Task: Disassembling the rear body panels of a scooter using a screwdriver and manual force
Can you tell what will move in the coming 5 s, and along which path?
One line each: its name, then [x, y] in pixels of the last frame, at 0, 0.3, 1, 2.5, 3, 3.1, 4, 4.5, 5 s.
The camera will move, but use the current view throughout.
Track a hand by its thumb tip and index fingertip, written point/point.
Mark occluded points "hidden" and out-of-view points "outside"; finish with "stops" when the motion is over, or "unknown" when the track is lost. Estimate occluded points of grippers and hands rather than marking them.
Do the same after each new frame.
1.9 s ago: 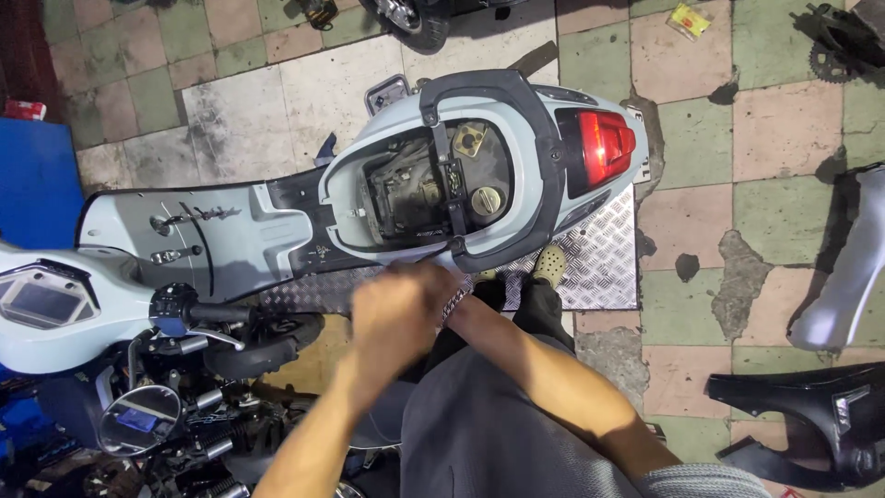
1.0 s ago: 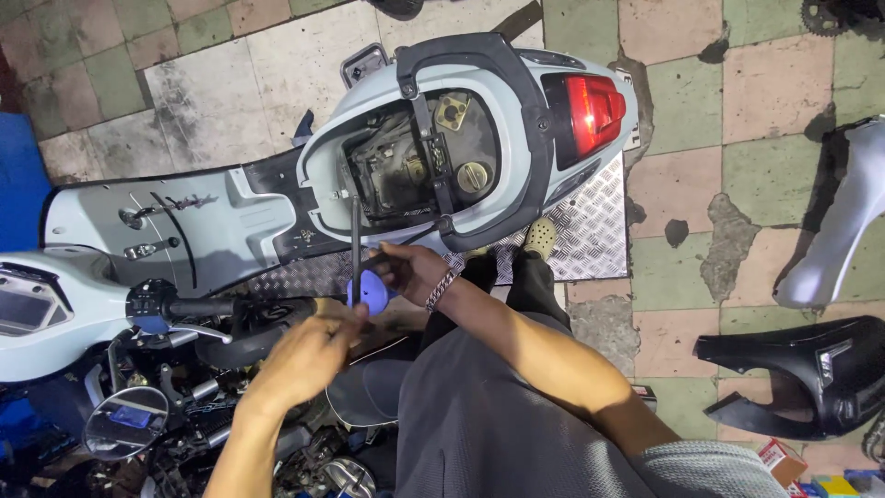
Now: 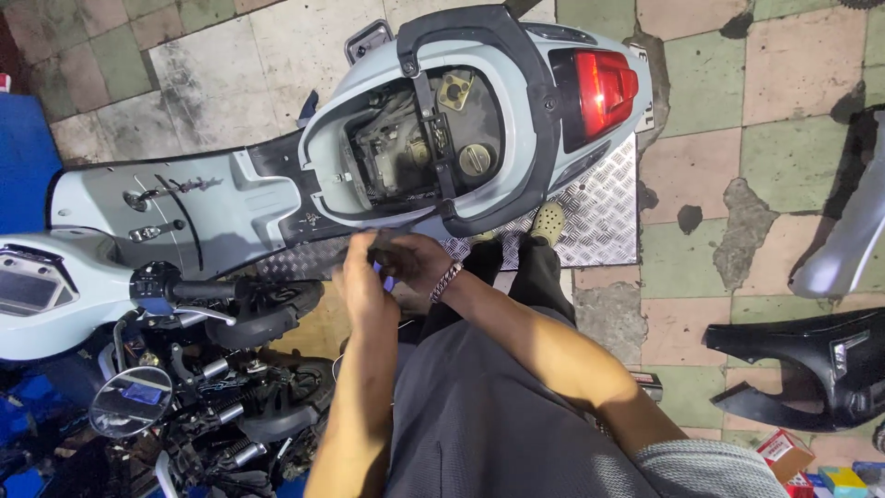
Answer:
black T-handle socket wrench: [387, 245] [403, 233] [331, 217] [331, 11] [312, 29] [322, 22] outside [324, 6] [284, 20]
left hand: [376, 229]/[353, 255] [360, 281]/[371, 263] [309, 233]/[271, 208] [373, 48]/[370, 59] [354, 38]/[363, 59] [359, 47]/[362, 55] [343, 43]/[346, 46] [358, 54]/[354, 47] outside/[247, 13]
right hand: [385, 236]/[381, 242] [436, 236]/[432, 239] [349, 221]/[348, 202] outside [303, 43]/[264, 5] [298, 52]/[286, 12] [301, 46]/[332, 39] [307, 18]/[339, 8] [298, 13]/[338, 35]

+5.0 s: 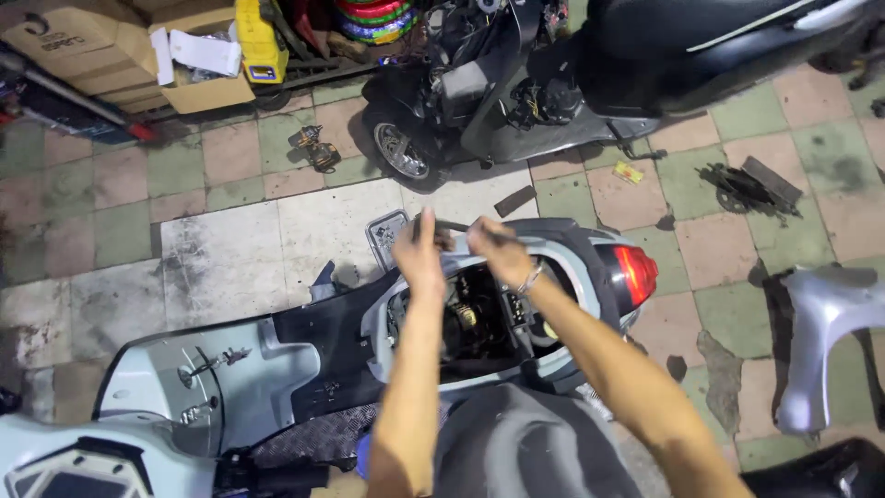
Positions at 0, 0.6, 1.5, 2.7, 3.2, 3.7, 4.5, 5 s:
black T-handle socket wrench: [456, 228] [462, 253] [492, 248] [480, 239] [480, 234] [481, 239] [467, 245] [462, 266]
left hand: [431, 209]/[435, 224] [460, 281]/[456, 291] [536, 229]/[499, 235] [514, 204]/[490, 227] [480, 291]/[483, 288] [527, 203]/[493, 181] [495, 188]/[489, 193] [432, 274]/[420, 260]
right hand: [469, 225]/[476, 236] [451, 241]/[464, 260] [449, 257]/[463, 265] [461, 251]/[472, 260] [458, 232]/[472, 253] [463, 247]/[469, 254] [449, 238]/[466, 256] [456, 243]/[472, 265]

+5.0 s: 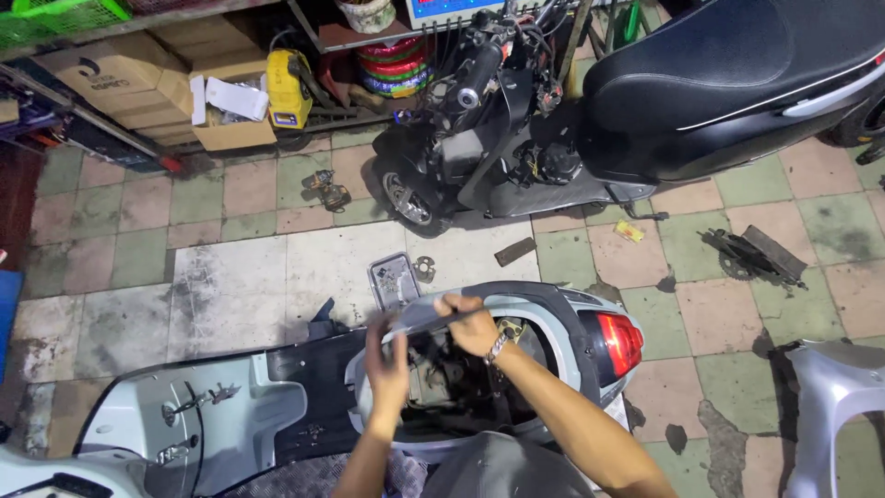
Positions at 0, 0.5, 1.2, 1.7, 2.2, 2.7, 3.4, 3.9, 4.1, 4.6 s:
black T-handle socket wrench: [440, 322] [465, 304] [451, 329] [440, 324] [450, 310] [441, 299] [465, 300] [515, 405] [487, 427] [465, 477]
left hand: [408, 329]/[399, 314] [512, 307]/[508, 298] [484, 358]/[435, 309] [435, 365]/[444, 305] [397, 261]/[407, 258] [450, 221]/[465, 241] [463, 338]/[465, 321] [510, 421]/[501, 420] [514, 425]/[505, 423] [488, 492]/[481, 463]
right hand: [435, 300]/[449, 322] [449, 307]/[448, 309] [438, 283]/[445, 256] [454, 335]/[463, 292] [450, 319]/[480, 311] [432, 304]/[447, 335] [458, 312]/[470, 348] [512, 415]/[516, 406] [509, 430]/[509, 414] [482, 487]/[497, 468]

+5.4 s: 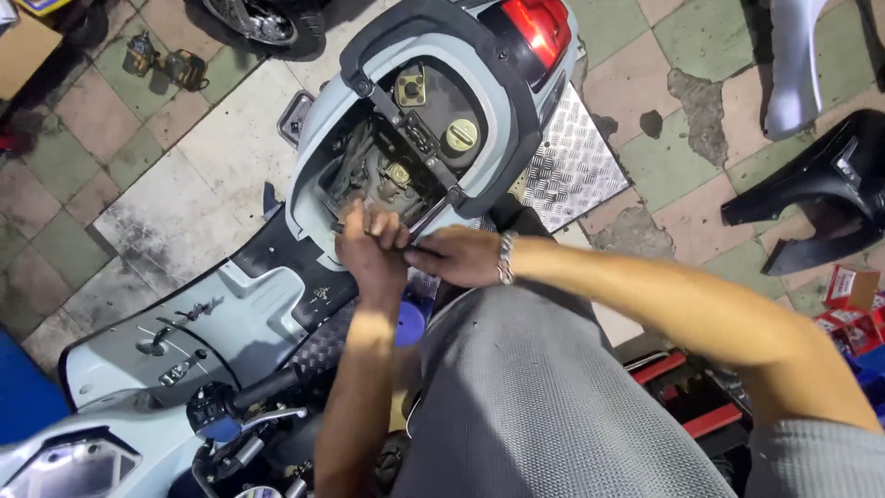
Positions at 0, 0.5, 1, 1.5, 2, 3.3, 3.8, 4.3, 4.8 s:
black T-handle socket wrench: [412, 246] [414, 251] [424, 229] [503, 153] outside outside outside outside outside
left hand: [359, 203]/[363, 227] [395, 201]/[391, 217] [445, 230]/[457, 236] [458, 154]/[464, 124] [571, 19]/outside [557, 22]/[546, 2] outside outside outside
right hand: [405, 259]/[427, 274] [405, 272]/[431, 286] [361, 290]/[365, 290] [495, 171]/[543, 211] outside outside outside outside outside

